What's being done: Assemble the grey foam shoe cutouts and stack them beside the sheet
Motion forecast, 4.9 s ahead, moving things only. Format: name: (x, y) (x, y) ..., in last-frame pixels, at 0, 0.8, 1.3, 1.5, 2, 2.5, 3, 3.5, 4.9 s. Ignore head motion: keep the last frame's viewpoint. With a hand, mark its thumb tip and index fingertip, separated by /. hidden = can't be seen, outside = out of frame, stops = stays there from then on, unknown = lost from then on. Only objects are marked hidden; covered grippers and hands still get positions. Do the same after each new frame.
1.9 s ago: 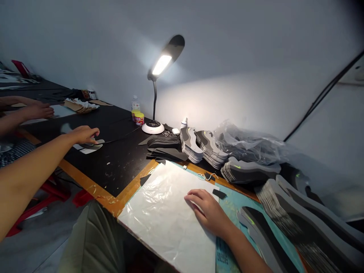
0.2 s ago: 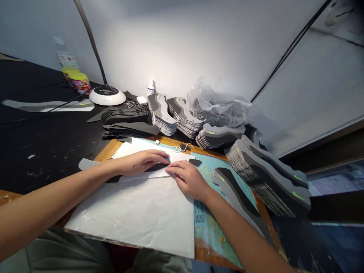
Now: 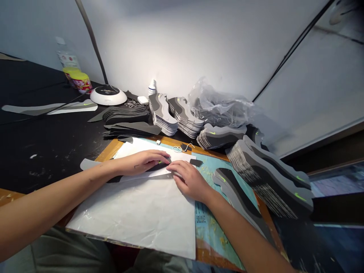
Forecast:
black curved foam strip: (134, 127) (137, 127) (136, 128) (136, 128) (149, 142) (152, 167) (151, 171) (149, 173) (149, 176)
left hand: (159, 163)/(170, 165) (141, 132)/(139, 126) (139, 132)/(138, 125) (140, 130)/(138, 118) (152, 146)/(153, 137) (152, 174)/(151, 162) (151, 174)/(160, 168) (150, 176)/(159, 170) (151, 181)/(160, 174)
right hand: (176, 176)/(165, 168) (170, 179)/(171, 178) (170, 177)/(169, 178) (168, 181)/(167, 170) (174, 173)/(172, 172) (176, 169)/(176, 163) (174, 169)/(174, 164) (172, 171)/(172, 166) (172, 174)/(169, 170)

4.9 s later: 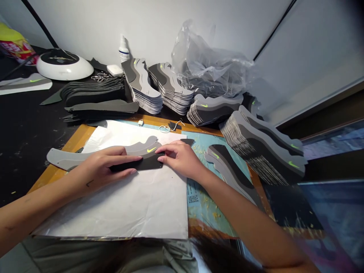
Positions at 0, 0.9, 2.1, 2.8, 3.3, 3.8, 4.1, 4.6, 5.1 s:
left hand: (134, 168)/(144, 159) (133, 168)/(142, 158) (132, 169)/(142, 160) (132, 169)/(142, 160) (132, 168)/(141, 160) (128, 159)/(134, 149) (129, 162)/(137, 155) (127, 157)/(133, 151) (128, 162)/(133, 154)
right hand: (159, 158)/(155, 154) (158, 158)/(155, 154) (163, 152)/(157, 146) (163, 152)/(157, 145) (158, 159)/(147, 156) (151, 203)/(143, 159) (150, 203)/(145, 160) (153, 195)/(143, 158) unknown

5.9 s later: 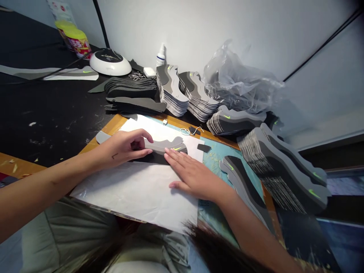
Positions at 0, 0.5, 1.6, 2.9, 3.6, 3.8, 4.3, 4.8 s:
left hand: (152, 152)/(152, 144) (152, 152)/(153, 146) (150, 152)/(152, 149) (146, 153)/(148, 153) (138, 196)/(150, 163) (138, 209)/(150, 165) (128, 191)/(141, 151) (140, 167)/(149, 156)
right hand: (166, 188)/(163, 155) (160, 189)/(161, 153) (150, 187)/(153, 155) (148, 188)/(153, 155) (148, 186)/(154, 154) (149, 186)/(154, 154) (182, 152)/(184, 135) (180, 153)/(181, 137)

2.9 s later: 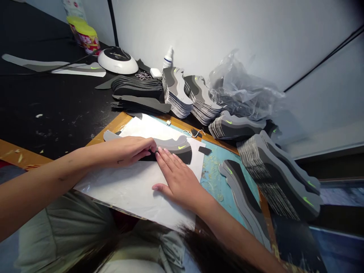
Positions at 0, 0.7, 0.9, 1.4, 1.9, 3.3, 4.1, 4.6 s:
grey wavy foam shoe cutout with green logo: (149, 144) (149, 144) (149, 144) (149, 144) (152, 147) (173, 171) (173, 169) (172, 173)
black curved foam strip: (154, 157) (155, 155) (155, 155) (155, 155) (156, 156) (175, 168) (177, 168) (178, 171)
left hand: (149, 152)/(151, 153) (140, 193)/(153, 162) (139, 207)/(153, 164) (131, 188)/(146, 150) (144, 165)/(152, 155) (185, 153)/(177, 149) (186, 155)/(180, 151) (188, 158)/(177, 156)
right hand: (150, 187)/(156, 155) (150, 185)/(157, 154) (151, 184)/(157, 154) (184, 153)/(187, 137) (182, 154)/(183, 139) (188, 153)/(195, 171) (195, 153)/(193, 171) (189, 151)/(184, 155)

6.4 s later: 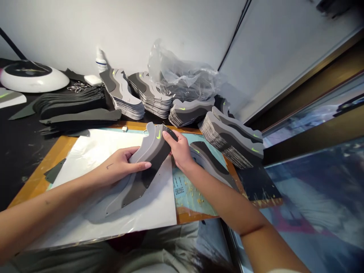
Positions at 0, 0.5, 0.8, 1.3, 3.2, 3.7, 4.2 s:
grey wavy foam shoe cutout with green logo: (134, 171) (130, 159) (182, 155) (215, 174) (209, 165) stops
black curved foam strip: (149, 171) (147, 160) (199, 152) (224, 170) (213, 159) stops
grey wavy foam shoe cutout with green logo: (6, 99) hidden hidden hidden hidden outside (110, 168)
left hand: (152, 163)/(153, 155) (148, 168)/(147, 145) (134, 143)/(145, 141) (133, 142)/(141, 139) unknown
right hand: (163, 130)/(165, 138) (168, 124)/(170, 134) (213, 98)/(210, 104) (196, 149)/(191, 137) (153, 160)/(149, 158) (153, 161)/(148, 161) (163, 139)/(157, 135)

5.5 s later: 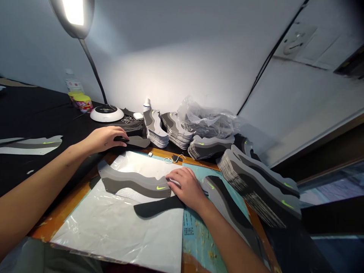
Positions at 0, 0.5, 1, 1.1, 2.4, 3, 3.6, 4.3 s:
grey wavy foam shoe cutout with green logo: (135, 183) (130, 181) (128, 178) stops
black curved foam strip: (162, 205) (162, 205) (162, 205) (162, 205) (158, 184) (136, 180) (142, 188) (146, 186)
left hand: (128, 144)/(127, 140) (126, 143)/(127, 135) (124, 147)/(125, 137) (124, 147)/(126, 137) (149, 192)/(160, 183) (142, 180)/(138, 183) (150, 185)/(149, 186) (150, 184)/(151, 183)
right hand: (169, 183)/(165, 179) (166, 197)/(159, 179) (167, 188)/(162, 172) (166, 187)/(163, 171) (171, 186)/(171, 186) (163, 186)/(159, 179) (170, 191)/(167, 184) (170, 186)/(175, 187)

